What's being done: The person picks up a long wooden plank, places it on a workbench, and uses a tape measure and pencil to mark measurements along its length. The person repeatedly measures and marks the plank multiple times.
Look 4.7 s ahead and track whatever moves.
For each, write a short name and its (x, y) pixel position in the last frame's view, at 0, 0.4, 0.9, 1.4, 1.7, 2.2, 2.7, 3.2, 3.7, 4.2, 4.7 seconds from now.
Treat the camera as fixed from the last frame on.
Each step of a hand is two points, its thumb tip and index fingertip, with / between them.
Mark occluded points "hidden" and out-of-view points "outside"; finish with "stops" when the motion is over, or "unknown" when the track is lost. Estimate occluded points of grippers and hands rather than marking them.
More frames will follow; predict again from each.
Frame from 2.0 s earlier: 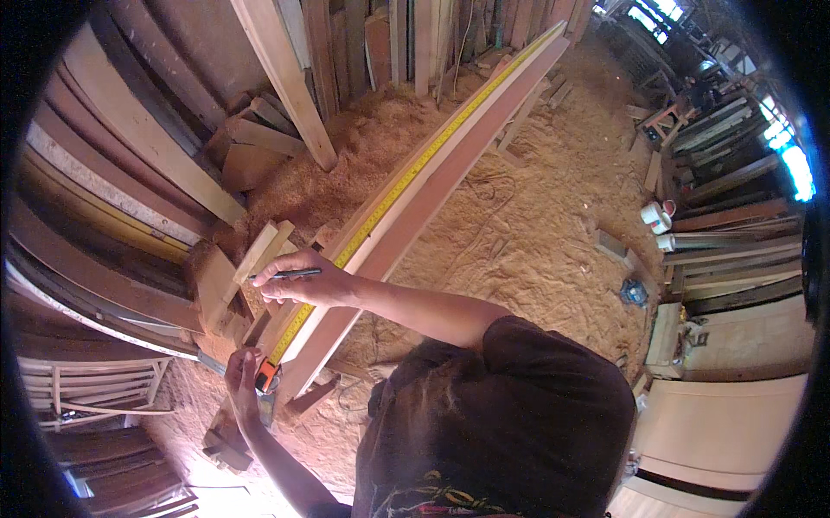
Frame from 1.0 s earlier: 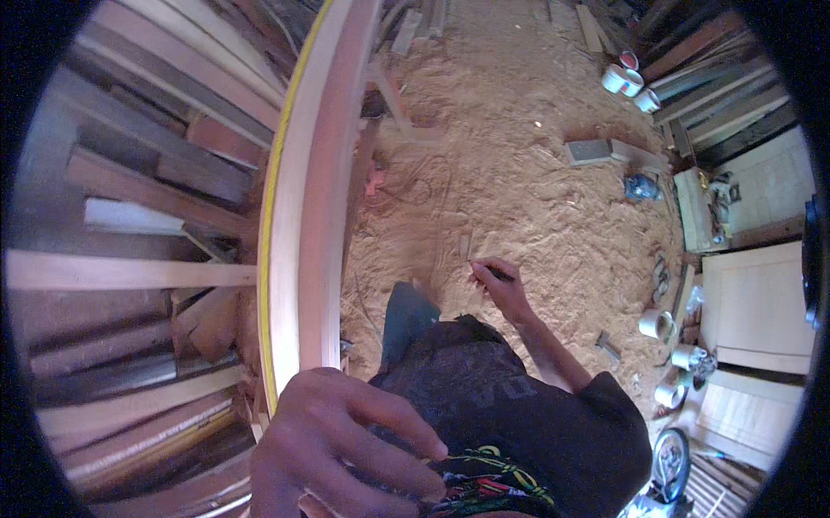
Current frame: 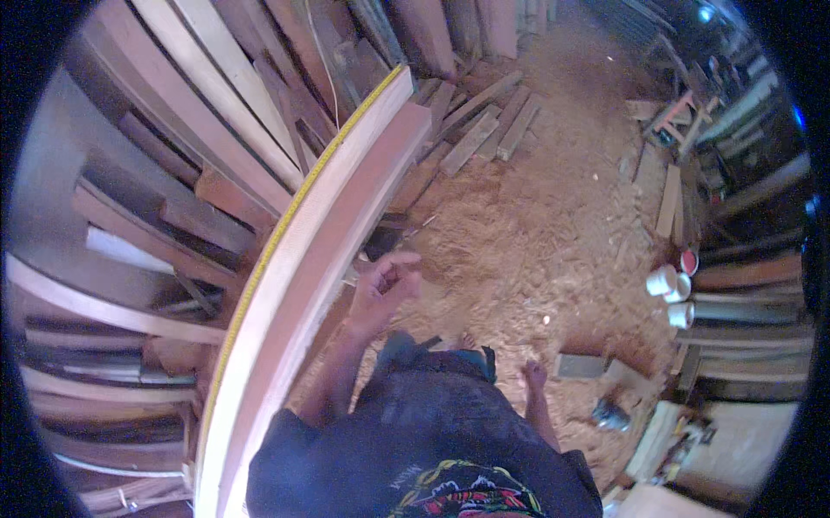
yellow tape measure: (262, 265) (262, 265) (315, 171) (327, 154) (327, 157) (333, 156) (334, 151) (334, 149) (335, 146) (330, 147) (329, 159)
dark pencil: hidden hidden (495, 120) (406, 76) (406, 77) (416, 67) (422, 63) (420, 61) (421, 63) (405, 70) (426, 59)
left hand: (415, 283)/(415, 260) (383, 163)/(373, 153) (376, 127)/(362, 123) (379, 137)/(357, 133) (371, 146)/(350, 147) (371, 146)/(353, 147) (373, 143)/(357, 142) (372, 142)/(359, 140) (369, 144)/(360, 141) (366, 148)/(356, 147) (361, 157)/(351, 153)
right hand: (522, 359)/(525, 365) (564, 249)/(564, 253) (476, 118)/(475, 122) (397, 90)/(392, 87) (399, 89)/(397, 87) (408, 79)/(412, 80) (411, 77)/(415, 79) (411, 75)/(416, 76) (409, 75)/(410, 78) (396, 78)/(397, 84) (409, 61)/(408, 70)

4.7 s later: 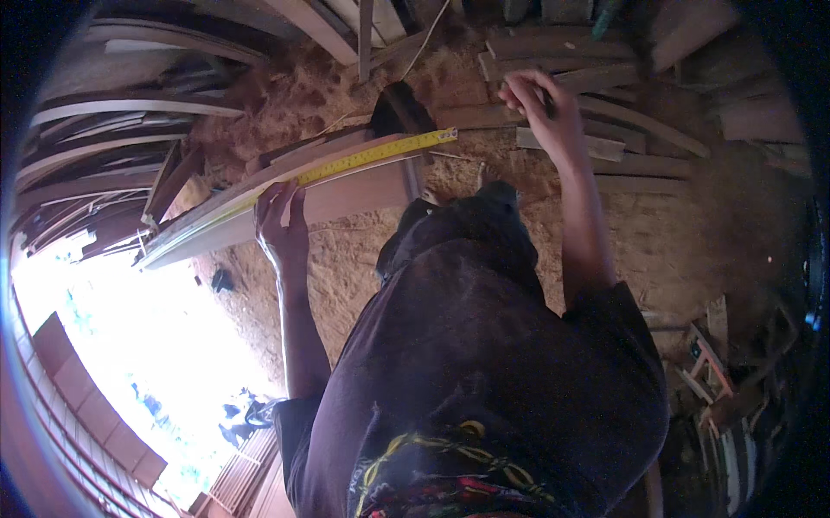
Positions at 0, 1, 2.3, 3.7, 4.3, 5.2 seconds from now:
yellow tape measure: (253, 197) (258, 196) (254, 198) (261, 192) (245, 201) (213, 220)
dark pencil: (545, 98) (467, 127) (469, 123) (469, 119) (476, 119) hidden
left hand: (299, 193)/(292, 182) (321, 182)/(314, 174) (291, 194)/(272, 186) (254, 204)/(245, 199) (257, 204)/(250, 200) (275, 193)/(264, 190)
right hand: (511, 79)/(504, 82) (434, 130)/(437, 130) (432, 128)/(439, 129) (433, 128)/(433, 126) (440, 121)/(439, 122) (463, 114)/(464, 116)

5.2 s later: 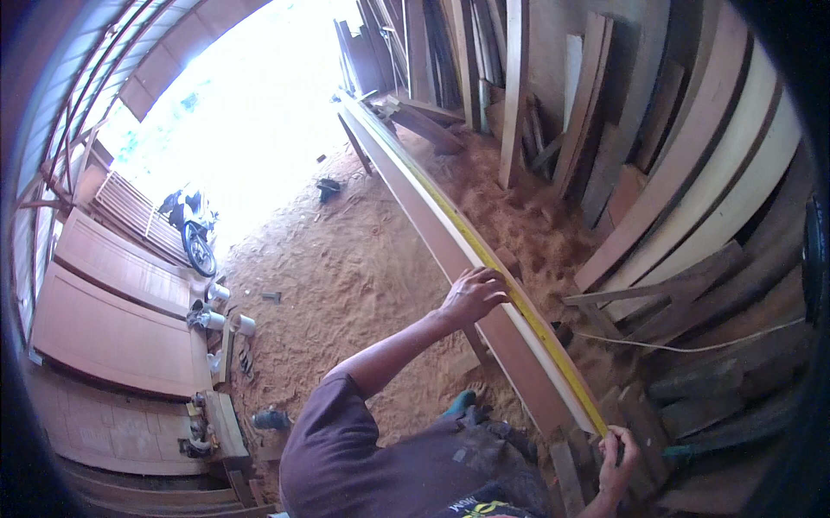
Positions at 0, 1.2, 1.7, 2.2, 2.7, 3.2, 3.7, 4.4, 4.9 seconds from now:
yellow tape measure: (469, 236) (524, 305) (524, 304) (523, 304) (513, 292) stops
dark pencil: hidden (614, 443) (615, 443) (615, 445) (640, 431) (631, 428) stops
left hand: (506, 300)/(507, 289) (493, 282)/(494, 271) stops
right hand: (612, 433)/(608, 433) (605, 426)/(601, 423) (605, 425)/(601, 422) (606, 425)/(601, 423) (647, 424)/(636, 405) (617, 412)/(609, 411) stops

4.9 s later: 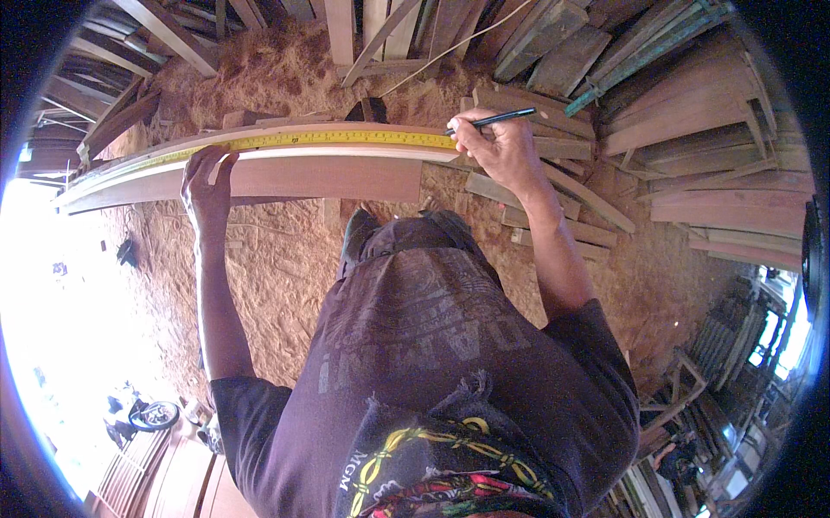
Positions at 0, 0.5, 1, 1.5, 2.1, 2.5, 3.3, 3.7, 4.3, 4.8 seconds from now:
dark pencil: (493, 120) (493, 121) (495, 120) (494, 119) (471, 111) (469, 114) (467, 114) (466, 115) (474, 109) (498, 103)
right hand: (455, 124)/(451, 124) (456, 123)/(452, 123) (457, 125)/(453, 126) (456, 124)/(453, 126) (430, 125)/(431, 124) (425, 125)/(429, 124) (425, 128)/(427, 125) (424, 126)/(426, 123) (432, 119)/(426, 117) (463, 99)/(459, 88)

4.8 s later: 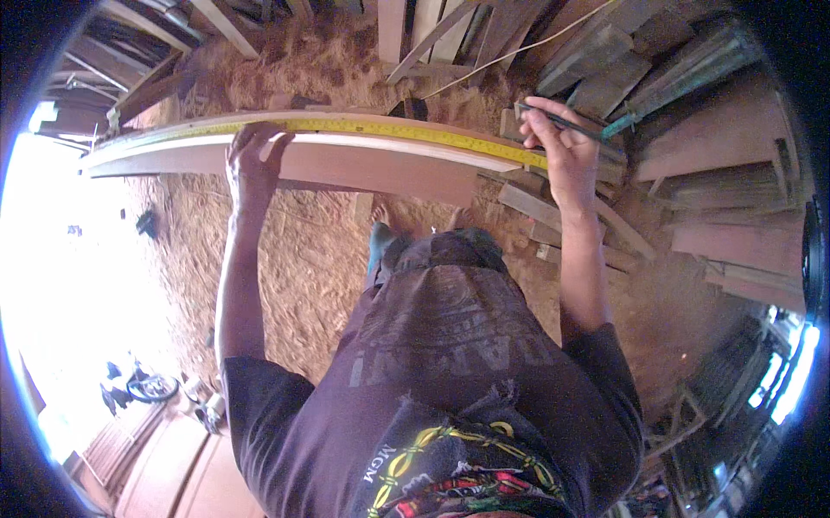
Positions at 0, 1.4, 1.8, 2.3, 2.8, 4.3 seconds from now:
dark pencil: (560, 122) (540, 224) (467, 195) (470, 181) (471, 117) (432, 99)
right hand: (529, 113)/(524, 102) (549, 187)/(571, 167) (458, 164)/(467, 136) (461, 149)/(462, 124) (426, 105)/(423, 104) (391, 108)/(397, 111)

